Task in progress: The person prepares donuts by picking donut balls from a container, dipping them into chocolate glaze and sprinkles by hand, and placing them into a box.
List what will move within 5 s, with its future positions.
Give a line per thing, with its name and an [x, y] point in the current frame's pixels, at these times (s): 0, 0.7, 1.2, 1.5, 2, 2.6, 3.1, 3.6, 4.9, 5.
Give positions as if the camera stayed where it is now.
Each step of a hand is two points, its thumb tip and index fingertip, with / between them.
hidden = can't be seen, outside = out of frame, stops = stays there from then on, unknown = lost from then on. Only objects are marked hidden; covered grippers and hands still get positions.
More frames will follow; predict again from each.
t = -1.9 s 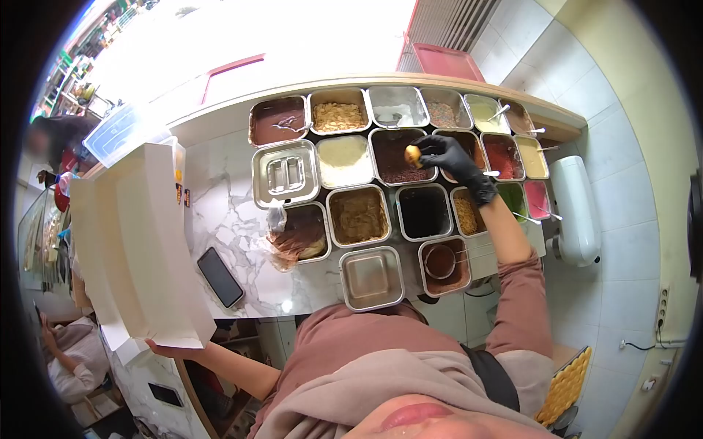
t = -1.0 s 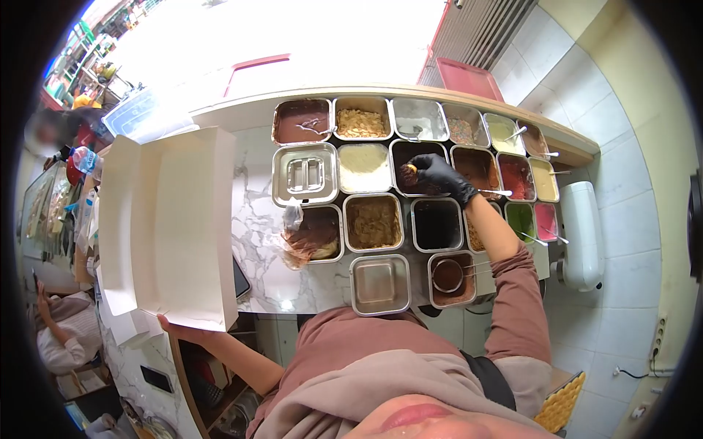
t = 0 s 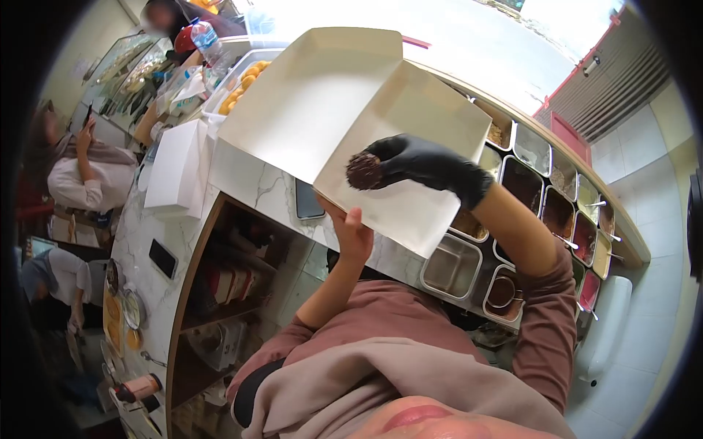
white cardboard box: [368, 137] [246, 123] [149, 122] [150, 127] [156, 135] [203, 164] [197, 153] [217, 137] [170, 194] [171, 194]
small donut ball: [364, 171] [225, 163] [139, 162] [140, 164] [152, 180] [202, 221] [195, 217] [209, 200] [183, 250] [182, 252]
small donut ball: hidden hidden hidden [272, 74] [309, 49] [564, 191] [557, 213] [566, 207] [614, 135] [604, 135]
left hand: [359, 210]/[328, 179] [227, 184]/[238, 168] [136, 173]/[141, 158] [137, 172]/[141, 163] [150, 191]/[153, 176] [196, 232]/[188, 214] [189, 226]/[184, 211] [202, 210]/[196, 190] [184, 259]/[177, 236] [184, 262]/[177, 238]
right hand: [375, 171]/[360, 162] [254, 134]/[241, 127] [281, 77]/[280, 76] [271, 78]/[281, 69] [307, 50]/[309, 41] [569, 197]/[566, 184] [554, 218]/[556, 206] [563, 214]/[565, 201] [615, 152]/[601, 123] [594, 150]/[589, 133]

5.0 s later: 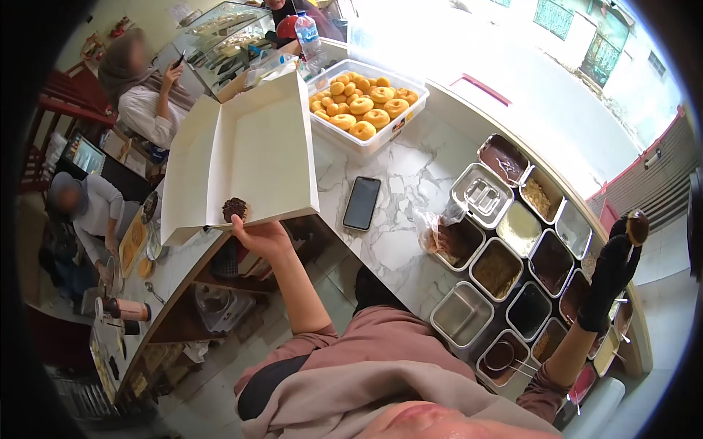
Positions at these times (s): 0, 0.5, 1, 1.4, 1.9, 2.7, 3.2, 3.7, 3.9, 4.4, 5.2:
white cardboard box: [244, 159] [273, 144] [289, 140] [305, 133] [343, 127] [324, 132] [253, 103] [211, 117] [212, 118] [202, 121] [218, 129]
small donut ball: [234, 210] [252, 190] [267, 183] [277, 177] [311, 174] [308, 174] [231, 141] [200, 149] [203, 149] [196, 151] [207, 158]
small donut ball: [637, 227] [566, 250] [540, 258] [546, 255] [562, 245] [336, 188] [252, 146] [216, 150] [219, 149] [211, 151] [221, 160]
plain ring donut: [395, 108] [395, 108] [395, 108] [395, 108] [395, 108] [395, 108] [395, 108] [395, 108] [392, 105] [380, 98] [377, 116]
left hand: [233, 219]/[234, 197] [249, 198]/[249, 182] [263, 188]/[264, 174] [272, 182]/[276, 166] [304, 189]/[313, 176] [311, 188]/[320, 171] [232, 154]/[239, 139] [200, 154]/[204, 146] [205, 154]/[206, 145] [198, 157]/[200, 148] [207, 163]/[210, 157]
right hand: [624, 241]/[625, 223] [568, 257]/[569, 246] [541, 258]/[543, 251] [547, 264]/[546, 253] [567, 254]/[562, 240] [352, 178]/[347, 174] [329, 67]/[323, 64] [380, 124]/[376, 104] [379, 125]/[376, 106] [380, 101]/[383, 85] [346, 93]/[358, 90]

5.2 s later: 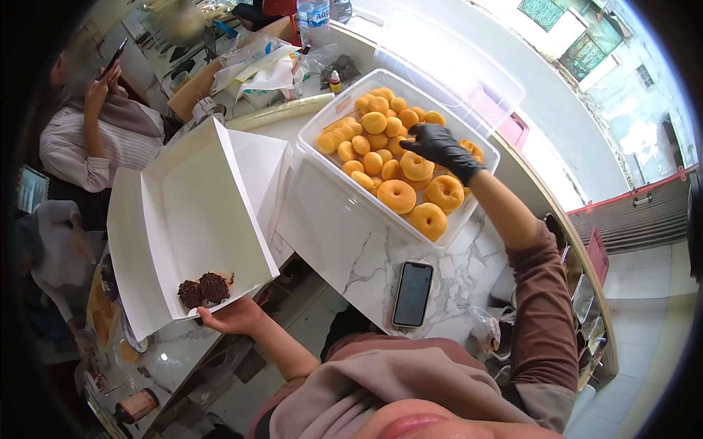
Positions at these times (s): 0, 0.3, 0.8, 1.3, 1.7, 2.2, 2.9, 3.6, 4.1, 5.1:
white cardboard box: [189, 225] [176, 243] [242, 258] [413, 341] [443, 388] [469, 364] [470, 362] [436, 379] [399, 387] [481, 354]
small donut ball: [191, 293] [185, 309] [231, 341] [366, 401] [404, 433] [427, 420] [425, 420] [395, 432] [372, 434] [431, 412]
small donut ball: [214, 288] [207, 301] [261, 332] [386, 387] [419, 415] [439, 401] [439, 400] [411, 414] [389, 417] [444, 398]
small donut ball: [398, 145] [396, 144] [560, 271] [590, 345] [590, 351] [575, 354] [594, 364] [573, 337] [562, 330] [577, 343]
left hand: [198, 308]/[192, 283] [193, 323]/[186, 297] [241, 359]/[225, 321] [367, 413]/[366, 386] outside/[403, 424] [431, 430]/[424, 408] [425, 428]/[425, 410] outside/[394, 422] outside/[372, 426] [426, 424]/[435, 399]
right hand: [403, 146]/[414, 138] [398, 148]/[404, 136] [557, 282]/[555, 261] [594, 351]/[593, 337] [587, 356]/[594, 344] [573, 356]/[578, 349] [595, 368]/[596, 361] [570, 342]/[575, 333] [563, 333]/[565, 326] [579, 348]/[577, 336]

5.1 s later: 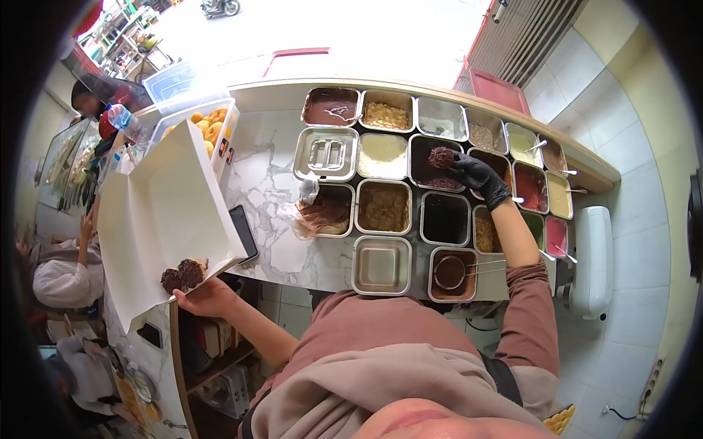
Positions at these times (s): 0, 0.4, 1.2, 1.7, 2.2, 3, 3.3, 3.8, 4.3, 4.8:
white cardboard box: [167, 219] [190, 206] [205, 223] [145, 231] [99, 262] [107, 247] [125, 250] [133, 248] [133, 237] [134, 235]
small donut ball: [172, 281] [190, 267] [215, 271] [154, 276] [110, 300] [115, 289] [133, 296] [143, 294] [141, 287] [142, 284]
small donut ball: [191, 272] [212, 263] [239, 267] [172, 272] [120, 292] [124, 281] [142, 284] [154, 280] [152, 272] [153, 271]
small donut ball: [442, 158] [437, 153] [261, 256] [189, 263] [129, 280] [134, 269] [153, 269] [164, 264] [164, 256] [165, 254]
small donut ball: hidden hidden hidden hidden [167, 136] [213, 109] [411, 114] [485, 174] [491, 164] [519, 166]
left hand: [175, 293]/[171, 269] [197, 284]/[193, 261] [227, 284]/[223, 262] [167, 292]/[164, 271] [116, 307]/[114, 294] [117, 295]/[115, 283] [138, 302]/[132, 289] [145, 300]/[136, 292] [143, 293]/[133, 283] [144, 290]/[135, 281]
right hand: [451, 160]/[438, 152] [450, 158]/[434, 146] [267, 249]/[255, 251] [190, 237]/[188, 240] [171, 144]/[172, 137] [211, 104]/[208, 101] [422, 117]/[415, 106] [486, 180]/[485, 165] [491, 169]/[493, 159] [526, 177]/[521, 166]

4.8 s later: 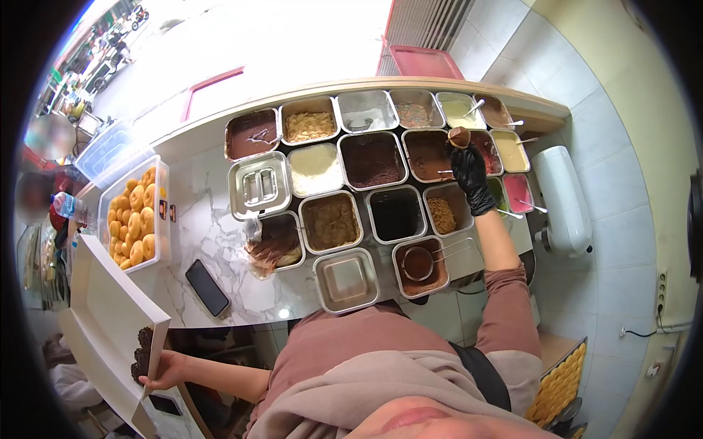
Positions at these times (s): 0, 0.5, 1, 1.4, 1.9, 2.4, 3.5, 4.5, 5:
white cardboard box: [113, 329] [118, 338] [119, 331] [121, 299] [160, 241] [193, 253] [104, 375] [92, 354] [101, 345]
small donut ball: [137, 371] [143, 379] [144, 374] [142, 350] [166, 297] [193, 300] [129, 408] [111, 386] [126, 389]
small donut ball: [142, 356] [146, 364] [147, 359] [151, 338] [189, 293] [220, 303] [134, 399] [115, 378] [130, 377]
small donut ball: [145, 337] [150, 346] [151, 342] [161, 321] [213, 286] [249, 303] [138, 386] [118, 366] [134, 362]
small donut ball: [459, 137] [353, 162] [359, 167] [371, 159] [351, 137] [270, 277] [138, 372] [118, 353] [137, 346]
small donut ball: hidden hidden hidden hidden hidden hidden hidden [105, 225] [303, 130]
left hand: [141, 377]/[131, 370] [145, 383]/[136, 377] [145, 379]/[136, 370] [147, 357]/[137, 339] [179, 314]/[174, 289] [208, 318]/[202, 292] [136, 415]/[129, 403] [115, 391]/[111, 383] [132, 393]/[121, 382]
right hand: [469, 147]/[461, 137] [354, 163]/[348, 154] [361, 171]/[355, 163] [379, 157]/[367, 153] [364, 140]/[345, 135] [272, 264]/[259, 275] [111, 245]/[114, 237] [110, 236]/[104, 222] [306, 142]/[301, 126]

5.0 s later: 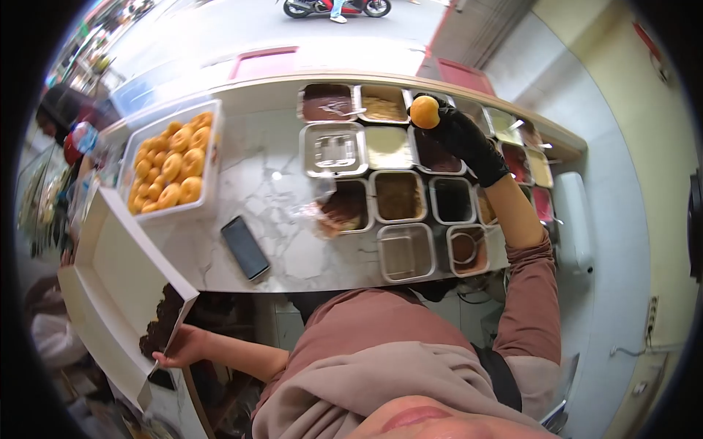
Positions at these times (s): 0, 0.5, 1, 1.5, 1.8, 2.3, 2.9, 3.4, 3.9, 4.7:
white cardboard box: [124, 291] [143, 265] [144, 252] [142, 262] [144, 266] [147, 282] [173, 214] [242, 181] [256, 194] [112, 234]
small donut ball: [148, 346] [160, 323] [158, 313] [158, 319] [161, 323] [166, 338] [178, 284] [231, 241] [261, 250] [127, 283]
small donut ball: [156, 331] [169, 307] [169, 297] [168, 302] [171, 306] [174, 321] [197, 276] [259, 242] [290, 250] [141, 273]
small donut ball: [165, 314] [179, 288] [179, 278] [179, 283] [181, 287] [184, 302] [217, 263] [288, 239] [319, 250] [157, 261]
small donut ball: [172, 295] [187, 270] [188, 260] [187, 265] [189, 269] [191, 283] [235, 247] [315, 235] [346, 247] [172, 247]
small donut ball: [424, 112] [484, 155] [480, 153] [504, 148] [468, 139] [434, 145] [436, 147] [438, 136] [263, 218] [117, 261]
left hand: [156, 351]/[143, 337] [169, 333]/[154, 323] [165, 321]/[151, 308] [166, 326]/[152, 314] [167, 329]/[151, 316] [170, 343]/[158, 330] [188, 300]/[181, 276] [245, 259]/[240, 236] [280, 265]/[260, 247] [138, 294]/[132, 280]
right hand: [428, 122]/[420, 108] [483, 160]/[482, 147] [480, 159]/[479, 147] [513, 155]/[507, 147] [476, 144]/[470, 135] [435, 148]/[432, 141] [446, 146]/[436, 142] [449, 139]/[433, 133] [274, 211]/[264, 207] [113, 186]/[116, 182]

